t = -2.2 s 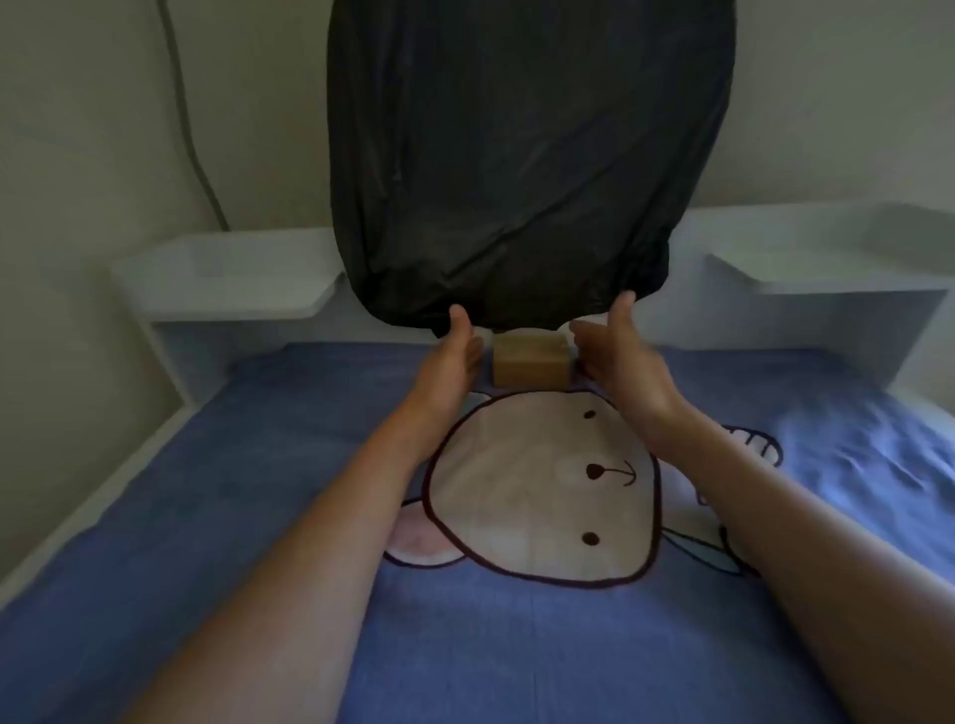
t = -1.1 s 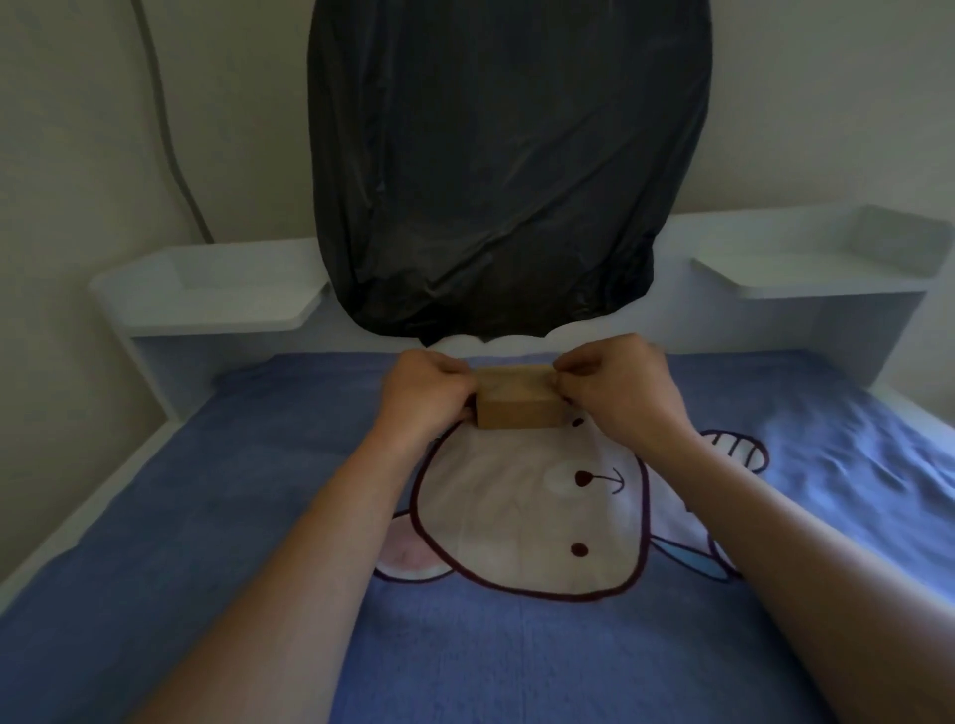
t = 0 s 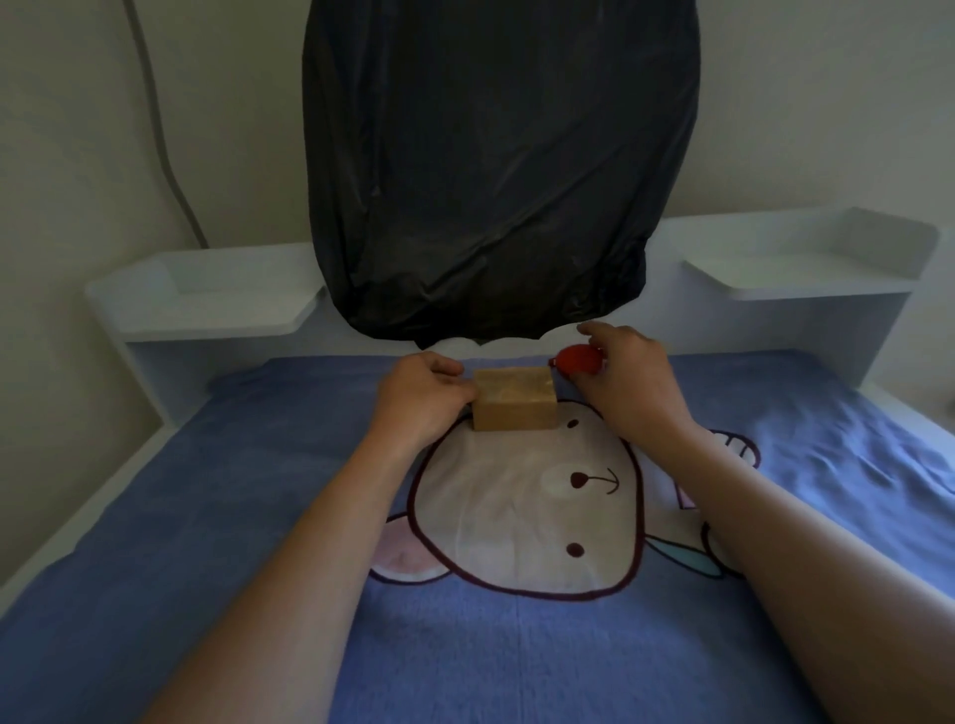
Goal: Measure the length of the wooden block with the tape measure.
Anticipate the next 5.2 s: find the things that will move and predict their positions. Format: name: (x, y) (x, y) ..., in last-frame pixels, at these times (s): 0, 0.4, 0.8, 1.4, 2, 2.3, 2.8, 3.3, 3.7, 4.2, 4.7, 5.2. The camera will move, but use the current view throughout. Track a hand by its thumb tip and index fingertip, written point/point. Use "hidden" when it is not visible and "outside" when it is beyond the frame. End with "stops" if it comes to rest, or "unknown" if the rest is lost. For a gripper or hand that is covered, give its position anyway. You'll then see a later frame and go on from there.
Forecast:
red round tape measure: (579, 361) (533, 344) (515, 343) (524, 358) (529, 367) (521, 375) stops
left hand: (474, 385)/(465, 366) (475, 332)/(493, 346) (488, 346)/(500, 348) (492, 370)/(494, 360) (474, 383)/(471, 374) (465, 392)/(463, 385) (463, 403)/(463, 396) (463, 403)/(464, 400) (467, 403)/(470, 400) (472, 400)/(470, 401) (473, 392)/(467, 401) (486, 387)/(468, 403)
right hand: (570, 365)/(580, 324) (533, 360)/(543, 302) (511, 367)/(530, 307) (522, 365)/(522, 326) (528, 374)/(523, 329) (520, 382)/(510, 339) (523, 386)/(511, 343) (514, 383)/(504, 341) (511, 384)/(504, 339) (510, 381)/(501, 338) (515, 382)/(506, 337) (513, 391)/(507, 336)

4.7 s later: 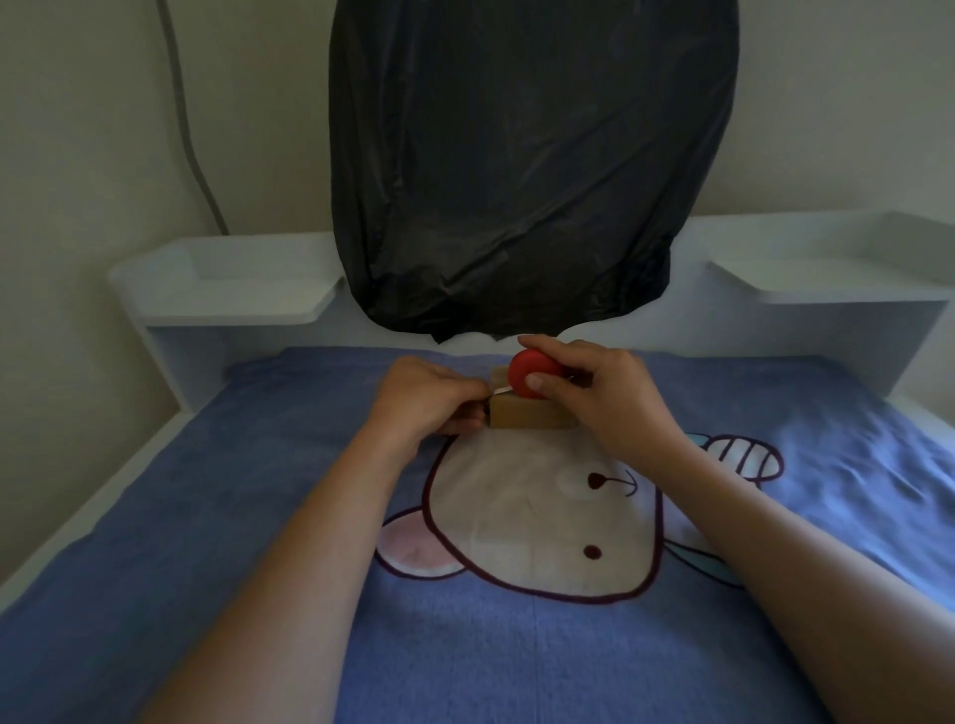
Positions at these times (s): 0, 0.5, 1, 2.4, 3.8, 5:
red round tape measure: (534, 373) (534, 372) (544, 371) (601, 381) (604, 397) (604, 399)
right hand: (534, 379)/(526, 334) (531, 389)/(526, 332) (545, 387)/(533, 336) (587, 399)/(582, 356) (583, 406)/(587, 379) (586, 410)/(590, 382)

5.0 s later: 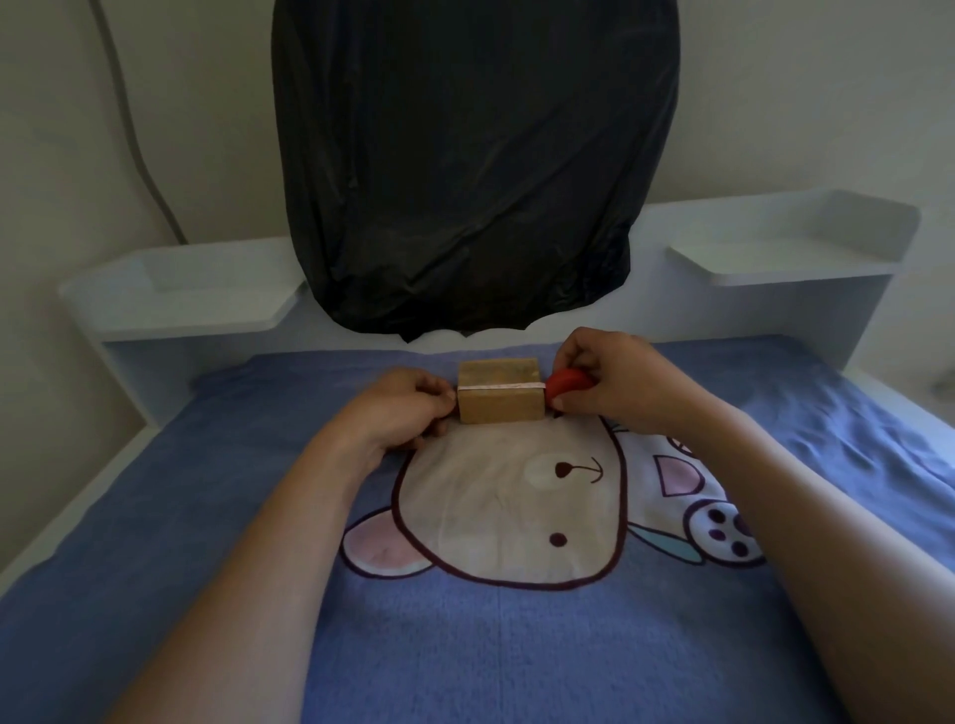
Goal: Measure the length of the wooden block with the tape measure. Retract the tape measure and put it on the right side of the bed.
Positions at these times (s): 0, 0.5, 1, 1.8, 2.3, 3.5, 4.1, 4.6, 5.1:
red round tape measure: (570, 388) (570, 387) (570, 387) (570, 384) (572, 367) (558, 343) (541, 343) (546, 349) (530, 354)
left hand: (451, 393)/(458, 399) (454, 394)/(460, 412) (454, 392)/(462, 409) (450, 379)/(446, 412) (452, 370)/(452, 379) (473, 350)/(475, 337) (483, 346)/(488, 336) (495, 366)/(493, 358) (511, 367)/(501, 328)
right hand: (552, 401)/(555, 373) (553, 399)/(554, 371) (553, 400)/(555, 370) (552, 398)/(554, 371) (553, 380)/(556, 358) (545, 356)/(548, 318) (548, 345)/(536, 309) (547, 342)/(538, 325) (535, 345)/(524, 323)

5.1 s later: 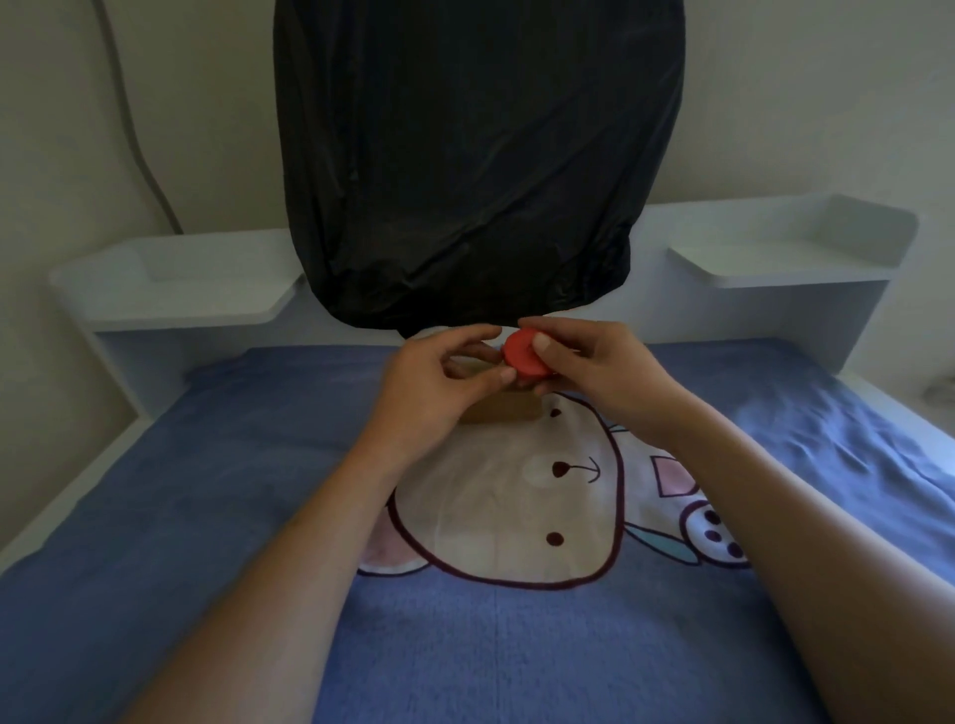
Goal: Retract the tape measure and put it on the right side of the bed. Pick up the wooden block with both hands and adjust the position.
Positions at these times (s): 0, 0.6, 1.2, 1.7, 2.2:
wooden block: (501, 400) (501, 400) (497, 386) (496, 387) (496, 352)
left hand: (511, 365)/(501, 326) (512, 372)/(506, 334) (495, 404)/(483, 353) (494, 404)/(461, 378) (470, 369)/(473, 354)
right hand: (535, 343)/(524, 322) (529, 361)/(536, 306) unknown

